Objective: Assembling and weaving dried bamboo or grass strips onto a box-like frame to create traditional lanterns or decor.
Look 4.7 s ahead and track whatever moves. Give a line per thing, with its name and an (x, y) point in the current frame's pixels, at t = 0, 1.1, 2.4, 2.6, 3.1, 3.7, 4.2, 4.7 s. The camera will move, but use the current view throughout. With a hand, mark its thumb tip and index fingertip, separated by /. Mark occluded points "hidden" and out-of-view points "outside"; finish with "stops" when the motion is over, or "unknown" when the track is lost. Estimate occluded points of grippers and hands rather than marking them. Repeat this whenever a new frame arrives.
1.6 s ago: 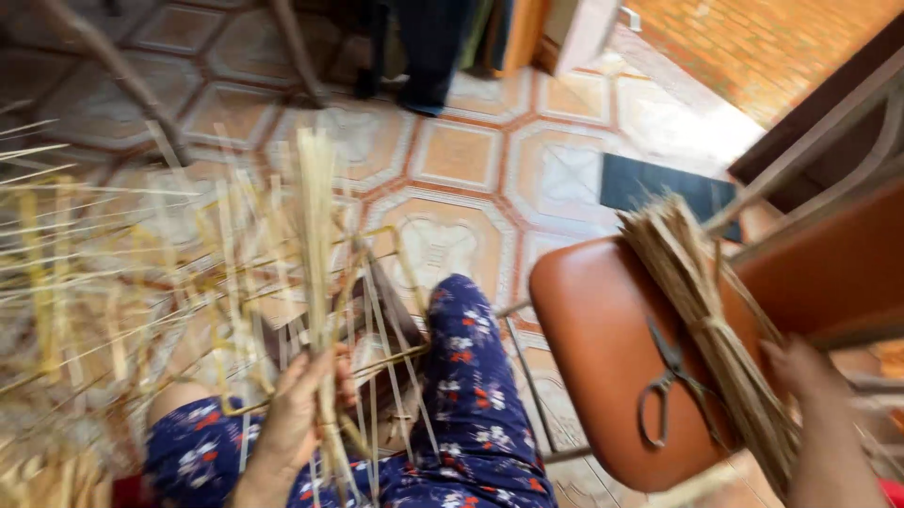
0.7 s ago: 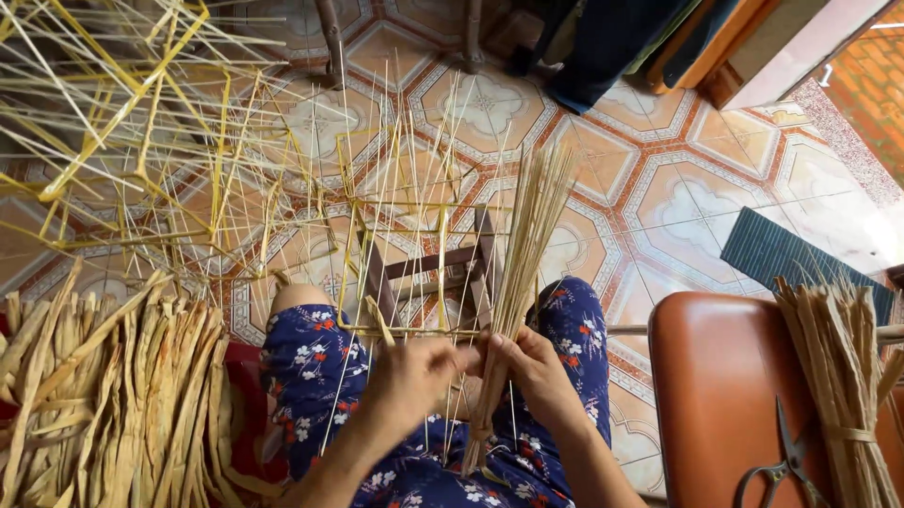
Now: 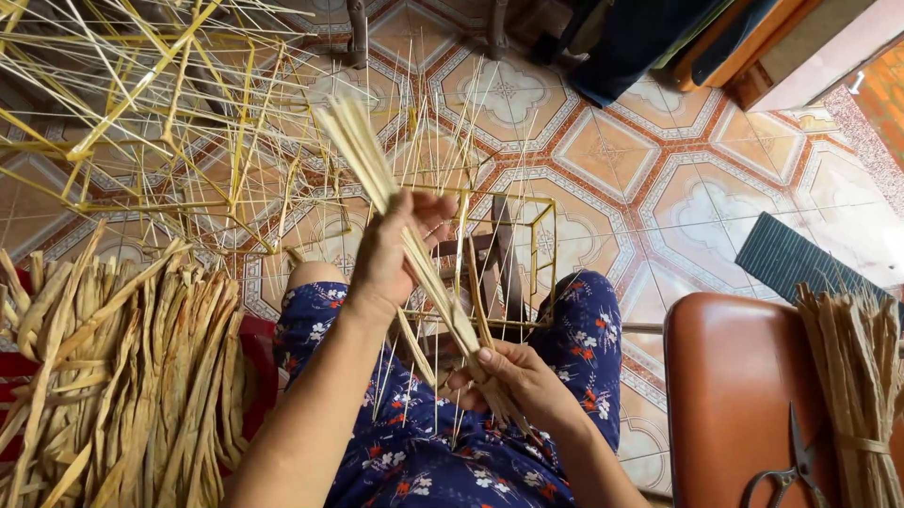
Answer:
bundle of thin bamboo sticks: (421, 261) (424, 252) (410, 237) (395, 217) (363, 209) (356, 190) (326, 189) (546, 294)
long dried grass tying strip: (479, 313) (500, 327) (472, 328) (482, 330) (513, 333) (481, 323) (683, 436) (719, 496)
left hand: (409, 194)/(434, 200) (402, 176)/(433, 188) (391, 162)/(421, 181) (372, 149)/(405, 166) (339, 157)/(369, 188) (341, 147)/(379, 172) (309, 139)/(342, 167) (589, 361)/(589, 378)
right hand: (485, 348)/(460, 359) (482, 351)/(477, 360) (466, 362)/(460, 356) (474, 367)/(468, 359) (496, 359)/(501, 364) (466, 348)/(472, 345) (652, 422)/(634, 428) (707, 471)/(677, 469)

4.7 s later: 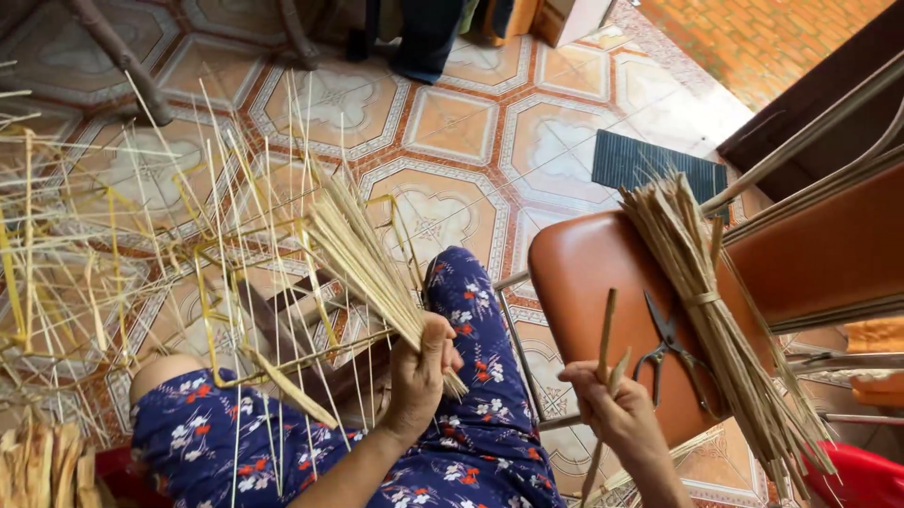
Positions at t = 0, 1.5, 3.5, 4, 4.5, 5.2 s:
bundle of thin bamboo sticks: (379, 282) (582, 323) hidden hidden hidden hidden
short dried grass strip: (294, 389) (294, 389) (256, 354) (280, 334) (343, 292) (258, 404)
left hand: (437, 327)/(452, 341) (592, 327)/(607, 340) (172, 435)/(192, 417) unknown
right hand: (588, 371)/(569, 381) (591, 386)/(589, 381) (291, 389)/(295, 354) (302, 340)/(300, 345) (366, 304)/(363, 312) (309, 399)/(310, 397)

